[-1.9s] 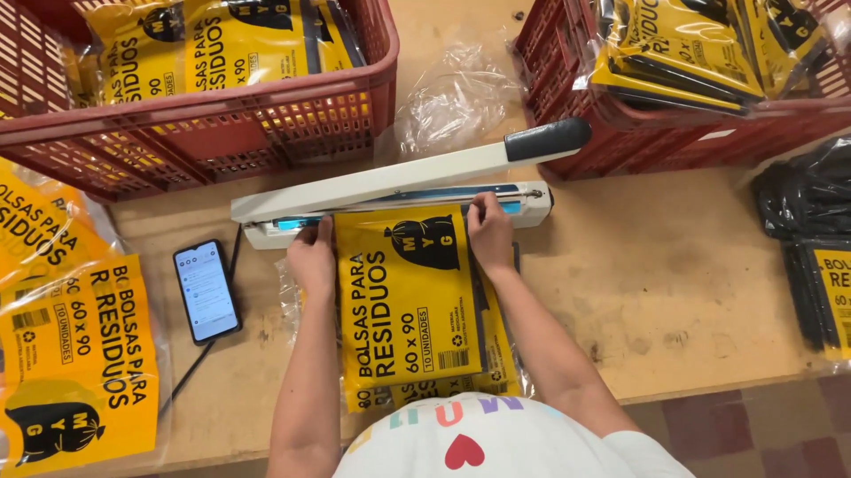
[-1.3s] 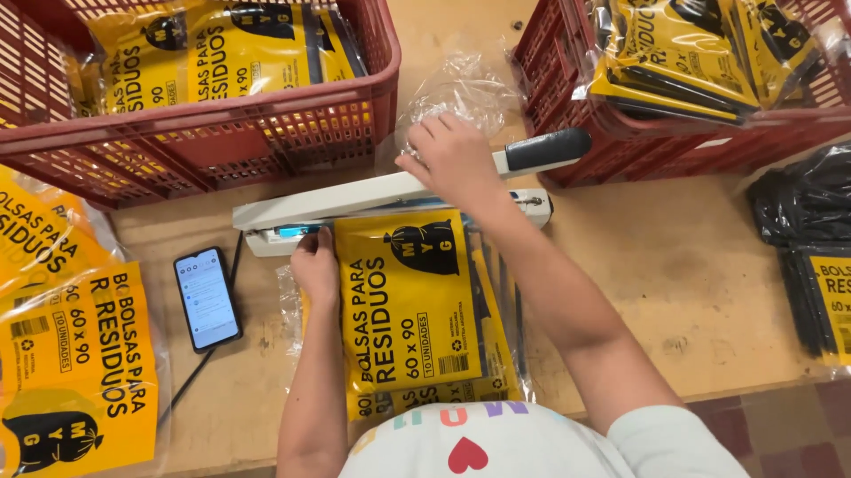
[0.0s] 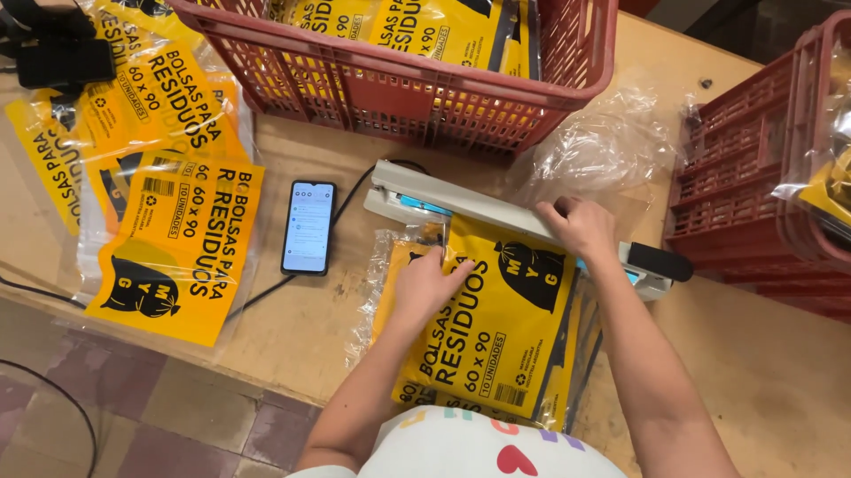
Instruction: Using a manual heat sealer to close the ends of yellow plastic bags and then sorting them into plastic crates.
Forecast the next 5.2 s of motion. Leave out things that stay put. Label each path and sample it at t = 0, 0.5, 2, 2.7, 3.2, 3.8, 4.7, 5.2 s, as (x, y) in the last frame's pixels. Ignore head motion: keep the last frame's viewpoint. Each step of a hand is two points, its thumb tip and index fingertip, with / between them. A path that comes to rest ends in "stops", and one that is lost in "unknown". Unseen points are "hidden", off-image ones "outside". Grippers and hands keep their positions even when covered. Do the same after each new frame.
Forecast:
white heat sealer lever with black handle: (529, 220) (530, 221) (542, 197) (542, 197) (533, 214) (525, 219) (525, 215) (570, 214)
yellow pack of garbage bags: (499, 316) (495, 313) outside stops
yellow pack of garbage bags: hidden hidden (461, 311) (463, 297) (461, 303) (462, 318) (468, 302) (470, 291)
left hand: (475, 266)/(451, 271) (485, 281)/(449, 269) (469, 231)/(463, 236) (457, 219)/(451, 224) (454, 213)/(445, 216) (456, 250)/(445, 268) (495, 293)/(457, 283) (466, 296)/(469, 280)
right hand: (536, 204)/(559, 225) (535, 202)/(555, 221) (588, 269)/(590, 265) (582, 246)/(593, 252) (557, 193)/(568, 209) (550, 197)/(572, 227) (558, 196)/(563, 212) (600, 290)/(627, 279)

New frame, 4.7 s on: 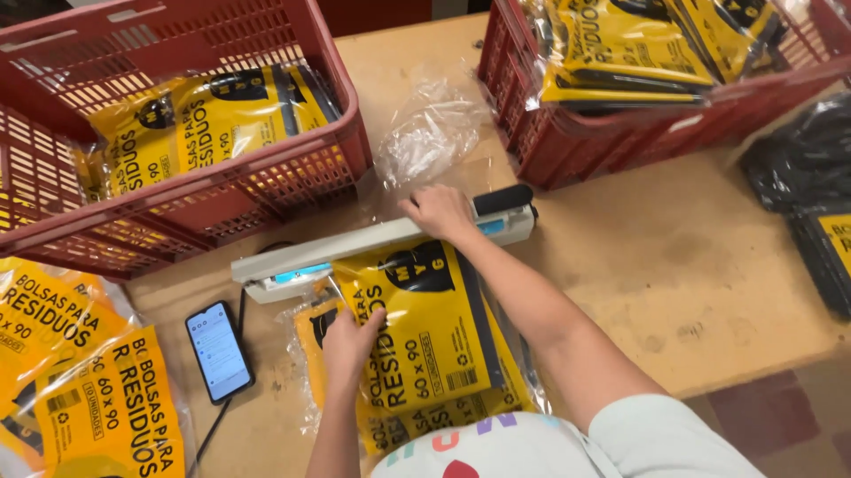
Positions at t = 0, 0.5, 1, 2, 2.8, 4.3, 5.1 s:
yellow pack of garbage bags: (415, 325) (411, 315) (397, 314) (629, 39) stops
yellow pack of garbage bags: hidden hidden hidden (435, 355) (422, 325) (421, 344) (422, 332)
left hand: (392, 313)/(365, 323) (373, 329)/(370, 314) (377, 350)/(358, 330) (363, 348)/(348, 350) (336, 287)/(333, 288) (359, 299)/(357, 319) (369, 310)/(344, 315)
right hand: (398, 204)/(418, 211) (459, 259)/(470, 239) (509, 328)/(506, 322) (475, 290)/(480, 281) (460, 240)/(461, 237) (389, 212)/(421, 219) (405, 206)/(413, 210)

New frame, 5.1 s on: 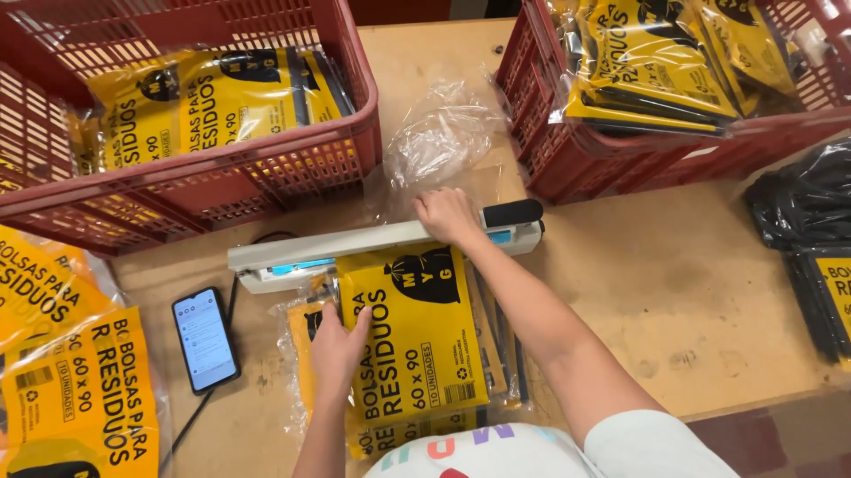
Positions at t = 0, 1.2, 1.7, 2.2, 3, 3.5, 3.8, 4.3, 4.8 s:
yellow pack of garbage bags: (412, 332) (550, 150) (642, 45) stops
yellow pack of garbage bags: hidden (441, 390) (408, 370) (406, 363) (401, 334) (404, 336) (399, 332) (395, 340) (396, 340)
left hand: (367, 309)/(340, 310) (392, 371)/(384, 343) (341, 355)/(323, 352) (337, 317)/(340, 320) (325, 284)/(329, 281) (319, 284)/(325, 288) (348, 291)/(344, 302) (369, 316)/(345, 320) (376, 324)/(348, 325)
right hand: (412, 205)/(419, 209) (704, 184)/(734, 154) (635, 198)/(626, 202) (463, 276)/(466, 275) (386, 194)/(413, 192) (394, 216)/(424, 220) (400, 212)/(429, 220) (405, 206)/(433, 220) (406, 208)/(432, 214)

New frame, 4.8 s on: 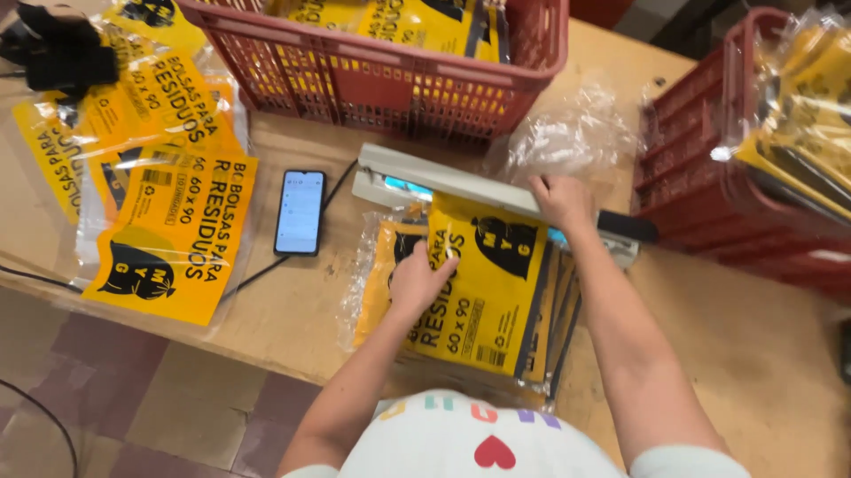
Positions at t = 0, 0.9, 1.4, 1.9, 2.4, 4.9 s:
yellow pack of garbage bags: (479, 285) (490, 327) (504, 320) outside outside outside
left hand: (465, 264)/(432, 258) (477, 311)/(475, 315) (519, 316)/(503, 316) (546, 358)/(554, 329) (333, 236)/(294, 219) unknown
right hand: (527, 182)/(542, 200) (583, 263)/(589, 300) (571, 361)/(555, 348) outside (695, 271)/(705, 267) (378, 16)/(393, 13)

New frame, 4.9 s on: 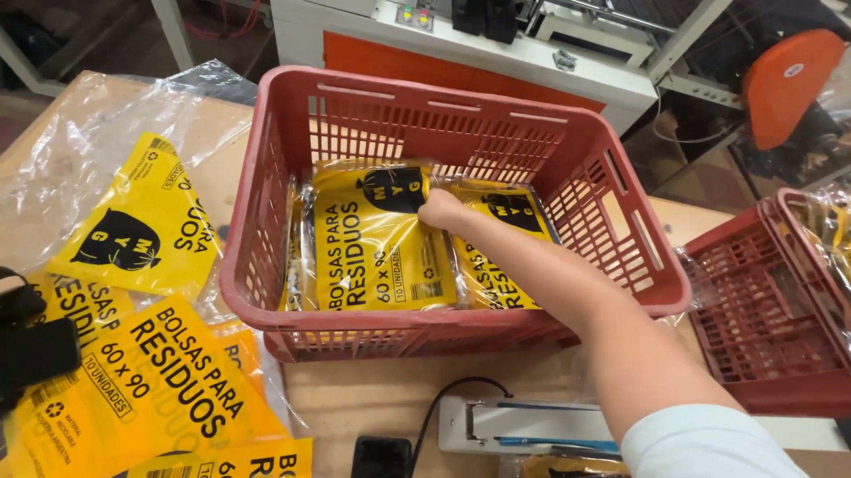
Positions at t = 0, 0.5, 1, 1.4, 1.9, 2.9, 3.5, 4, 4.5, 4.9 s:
white heat sealer lever with black handle: (618, 424) (618, 424) (618, 424) (618, 424) (618, 424) (618, 424) (618, 424) (645, 434) (627, 442) (630, 445)
yellow pack of garbage bags: (375, 239) (349, 246) (465, 110) outside outside outside outside outside outside outside
right hand: (418, 222)/(426, 212) (357, 236)/(373, 232) (508, 135)/(527, 74) outside outside outside (717, 469)/outside (681, 427)/(674, 421) (670, 436)/(663, 432) (669, 438)/(666, 435)

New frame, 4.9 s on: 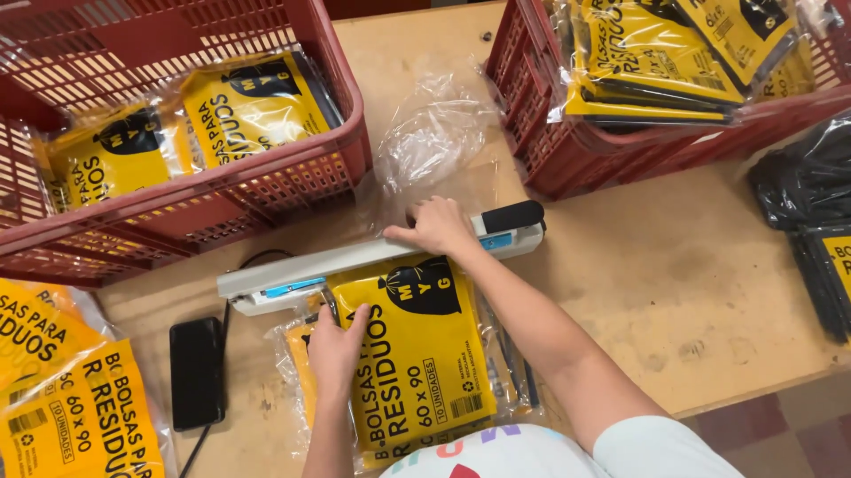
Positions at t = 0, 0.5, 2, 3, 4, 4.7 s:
yellow pack of garbage bags: (415, 348) (411, 345) (451, 364) (726, 83) stops
yellow pack of garbage bags: hidden hidden hidden (422, 382) (408, 357) (408, 356)
left hand: (372, 304)/(340, 309) (371, 314)/(334, 316) (407, 383)/(398, 408) (348, 338)/(330, 338) (321, 310)/(324, 310) (326, 310)/(327, 310)
right hand: (384, 233)/(419, 232) (382, 231)/(415, 228) (560, 346)/(557, 304) (487, 300)/(494, 294) (464, 257)/(460, 251) (464, 246)/(465, 238)

